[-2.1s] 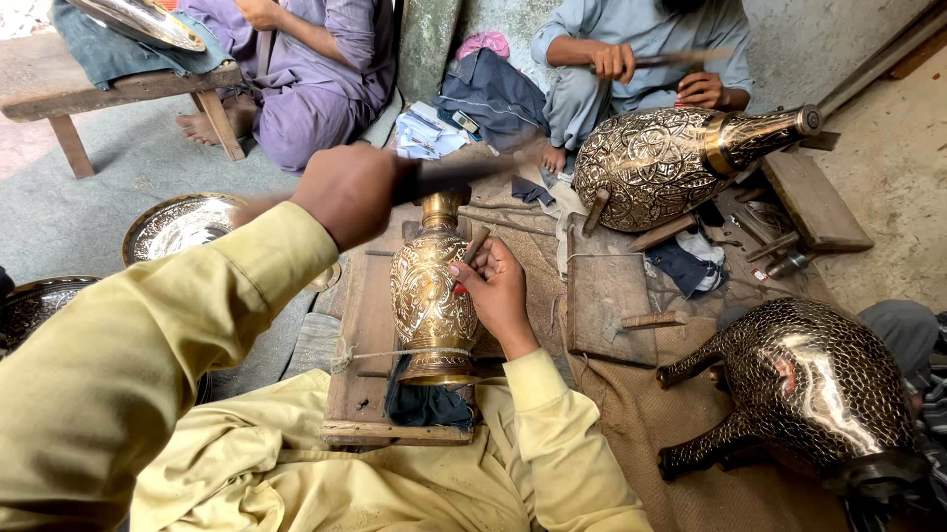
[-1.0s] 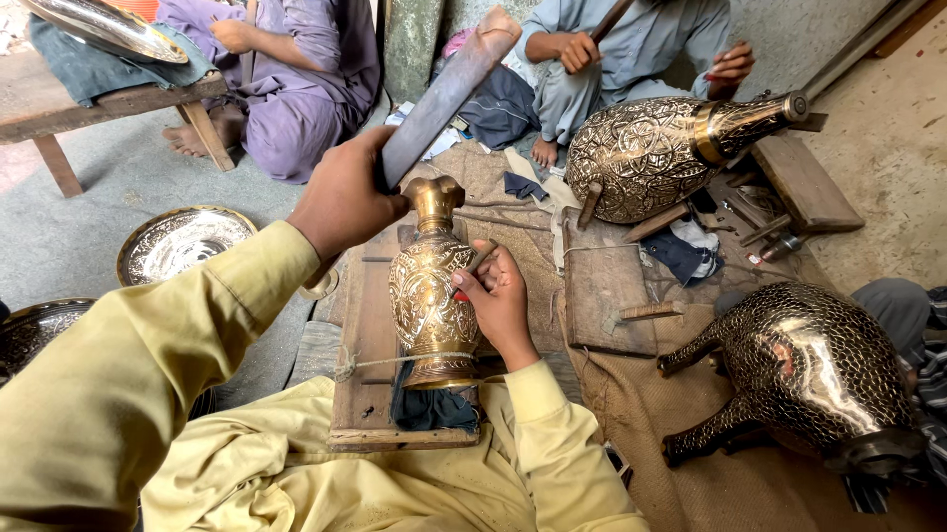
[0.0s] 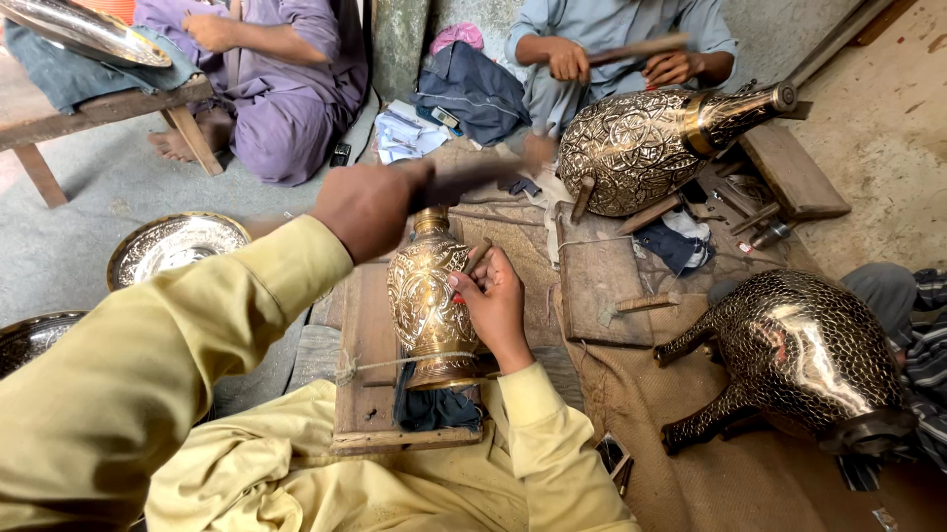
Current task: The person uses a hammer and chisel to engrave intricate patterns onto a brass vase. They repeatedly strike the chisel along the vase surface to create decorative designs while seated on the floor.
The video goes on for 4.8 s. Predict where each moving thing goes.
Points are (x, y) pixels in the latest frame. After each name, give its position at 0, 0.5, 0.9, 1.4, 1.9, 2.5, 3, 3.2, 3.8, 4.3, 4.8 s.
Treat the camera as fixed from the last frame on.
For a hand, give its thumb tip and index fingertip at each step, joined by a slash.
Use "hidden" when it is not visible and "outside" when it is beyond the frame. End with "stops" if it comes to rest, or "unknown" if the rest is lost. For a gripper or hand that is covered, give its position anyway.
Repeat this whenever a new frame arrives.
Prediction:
dark wooden mallet bar: (407, 189) (424, 184) (405, 190) (409, 195) (405, 198) (429, 219) (450, 220) (448, 216) (444, 220) (408, 238) (351, 280)
small metal chisel: (473, 262) (477, 264) (482, 268) (486, 275) (488, 281) (487, 285) (487, 285) (488, 287) (484, 288) (476, 294) (521, 288)
left hand: (401, 198)/(417, 183) (413, 196)/(432, 175) (430, 199)/(435, 196) (440, 204)/(443, 202) (441, 212)/(445, 204) (440, 220)/(445, 206) (437, 229)/(456, 199) (441, 224)/(461, 196) (410, 237)/(441, 197) (369, 251)/(403, 206) (338, 307)/(348, 274)
right hand: (452, 274)/(464, 258) (455, 274)/(470, 261) (458, 277)/(475, 268) (463, 280)/(480, 274) (463, 284)/(481, 281) (464, 286)/(481, 283) (462, 287)/(479, 286) (461, 289)/(477, 289) (458, 288)/(474, 292) (451, 294)/(464, 300) (502, 290)/(508, 282)

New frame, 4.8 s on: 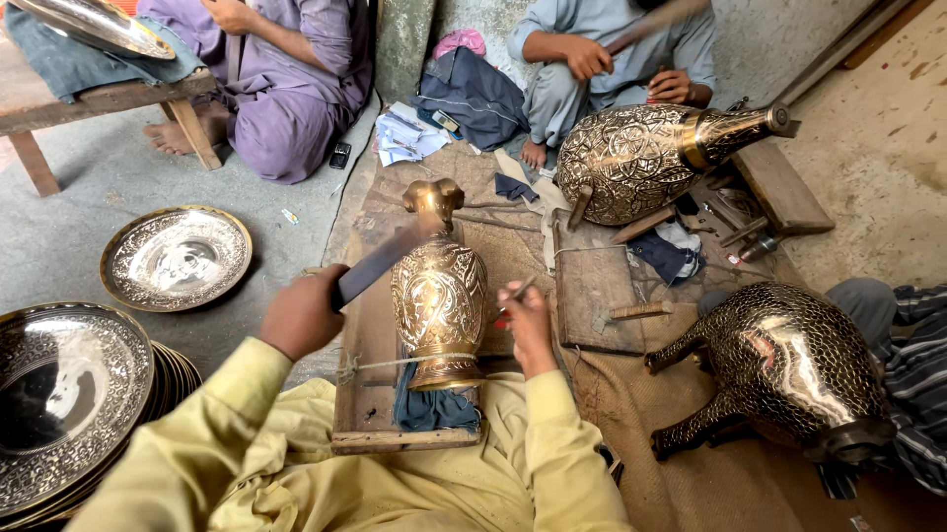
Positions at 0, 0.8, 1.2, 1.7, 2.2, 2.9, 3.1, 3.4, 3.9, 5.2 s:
dark wooden mallet bar: (352, 282) (370, 305) (342, 266) (340, 264) (324, 243) (374, 177) (422, 147) (395, 169) (416, 166) (391, 175)
small metal chisel: (518, 294) (512, 280) (477, 232) (465, 229) (456, 231) (466, 226) (468, 228) (470, 229) (473, 231) (474, 236)
left hand: (338, 308)/(349, 276) (400, 305)/(384, 298) (363, 301)/(341, 272) (317, 282)/(330, 248) (337, 233)/(357, 230) (389, 178)/(403, 173) (409, 169)/(412, 138) (413, 172)/(422, 166) (412, 168)/(422, 157) (420, 176)/(417, 181)
right hand: (500, 295)/(505, 288) (497, 285)/(502, 268) (463, 246)/(467, 216) (451, 244)/(461, 222) (449, 241)/(456, 211) (447, 241)/(457, 220) (450, 243)/(460, 221) (450, 242)/(463, 220) (454, 242)/(466, 224) (455, 246)/(469, 228)

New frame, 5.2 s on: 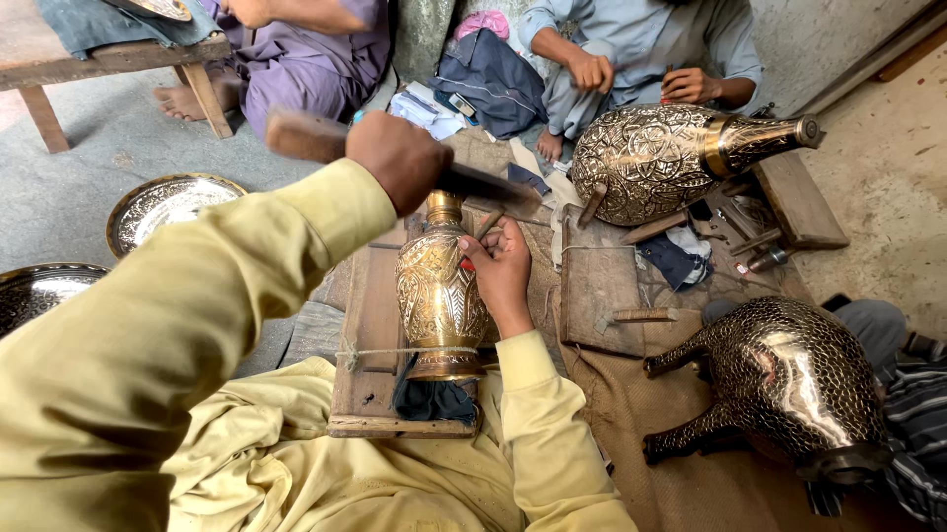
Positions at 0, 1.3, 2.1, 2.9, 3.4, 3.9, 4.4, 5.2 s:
dark wooden mallet bar: (402, 163) (407, 168) (409, 169) (412, 175) (415, 176) (466, 158) (455, 184) (429, 222)
small metal chisel: (484, 231) (484, 233) (487, 236) (486, 240) (484, 242) (483, 244) (482, 247) (475, 254)
left hand: (432, 166)/(429, 170) (436, 169)/(430, 175) (434, 170)/(430, 178) (442, 177)/(440, 176) (437, 177)/(442, 170) (443, 181)/(448, 155) (433, 195)/(446, 176) (414, 226)/(432, 189)
right hand: (463, 239)/(479, 222) (463, 241)/(480, 226) (464, 244)/(481, 236) (461, 248)/(477, 241) (459, 249)/(477, 242) (458, 252)/(475, 247) (456, 254)/(471, 253) (452, 254)/(463, 254)

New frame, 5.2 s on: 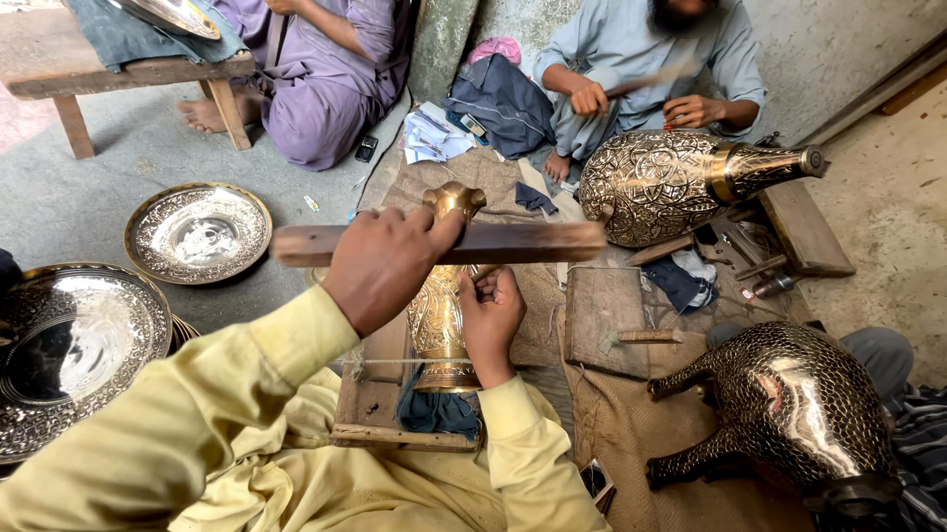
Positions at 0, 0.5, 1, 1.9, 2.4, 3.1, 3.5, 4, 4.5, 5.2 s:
dark wooden mallet bar: (440, 244) (386, 282) (376, 261) (411, 170) (425, 157) (383, 191) (406, 163) (408, 161) (402, 186) (371, 227)
small metal chisel: (482, 275) (522, 252) (491, 235) (482, 228) (481, 232) (480, 233) (480, 233) stops
left hand: (425, 248)/(444, 212) (418, 305)/(398, 258) (389, 301)/(380, 271) (390, 189)/(421, 168) (406, 190)/(424, 150) (392, 191)/(417, 178) (381, 203)/(394, 182) (391, 195)/(408, 154) (390, 199)/(408, 163) (382, 224)/(397, 195)
right hand: (460, 274)/(471, 275) (502, 262)/(511, 246) (477, 253)/(482, 225) (465, 252)/(474, 231) (465, 256)/(474, 233) (465, 256)/(471, 233) (466, 258)/(471, 233) (466, 258)/(473, 236) (467, 260)/(471, 236) (468, 263)/(469, 242)

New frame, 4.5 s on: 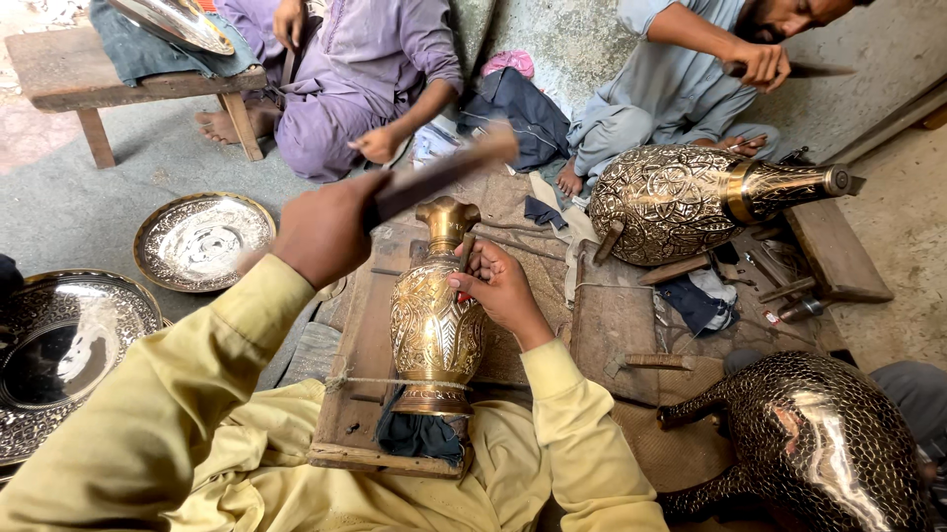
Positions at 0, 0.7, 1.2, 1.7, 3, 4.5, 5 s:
dark wooden mallet bar: (377, 204) (345, 245) (368, 203) (364, 203) (341, 263) (431, 160) (448, 160)
small metal chisel: (465, 256) (462, 259) (461, 261) (462, 261) (468, 269) (483, 244) (492, 246)
left hand: (364, 217)/(384, 180) (356, 243)/(373, 212) (353, 244)/(364, 209) (362, 243)/(358, 189) (341, 270)/(361, 244) (418, 165)/(429, 165) (450, 171)/(448, 169)
right hand: (450, 279)/(456, 254) (450, 282)/(453, 261) (450, 285)/(450, 261) (449, 286)/(449, 266) (455, 287)/(455, 266) (465, 251)/(477, 242) (469, 255)/(485, 248)

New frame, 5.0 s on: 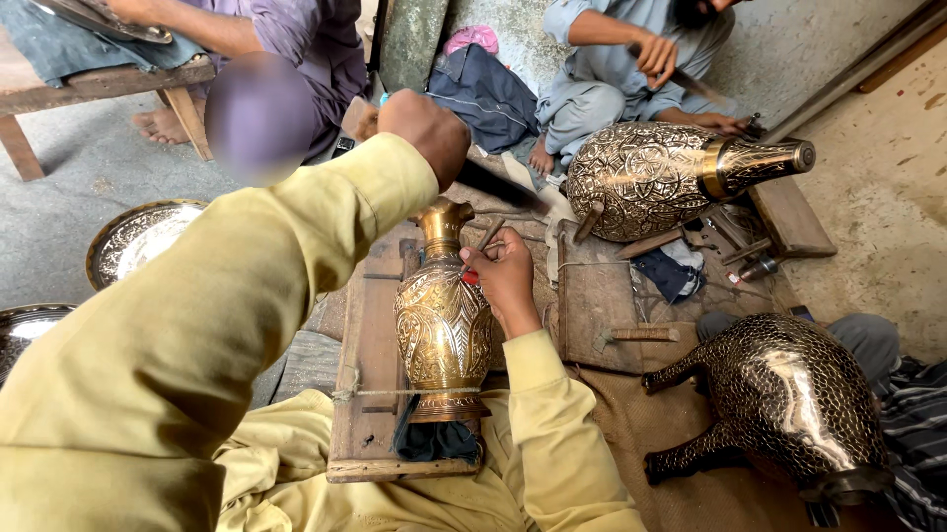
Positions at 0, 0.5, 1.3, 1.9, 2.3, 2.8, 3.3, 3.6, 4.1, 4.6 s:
dark wooden mallet bar: (441, 158) (438, 161) (433, 165) (466, 161) (424, 187) (460, 159) (457, 171) (463, 163) (458, 156) (437, 176)
left hand: (444, 170)/(441, 167) (445, 175)/(435, 174) (434, 176)/(429, 174) (430, 180)/(432, 172) (426, 193)/(420, 186) (416, 183)/(423, 154) (426, 188)/(441, 168) (436, 182)/(437, 173) (430, 182)/(429, 167) (413, 189)/(424, 177)

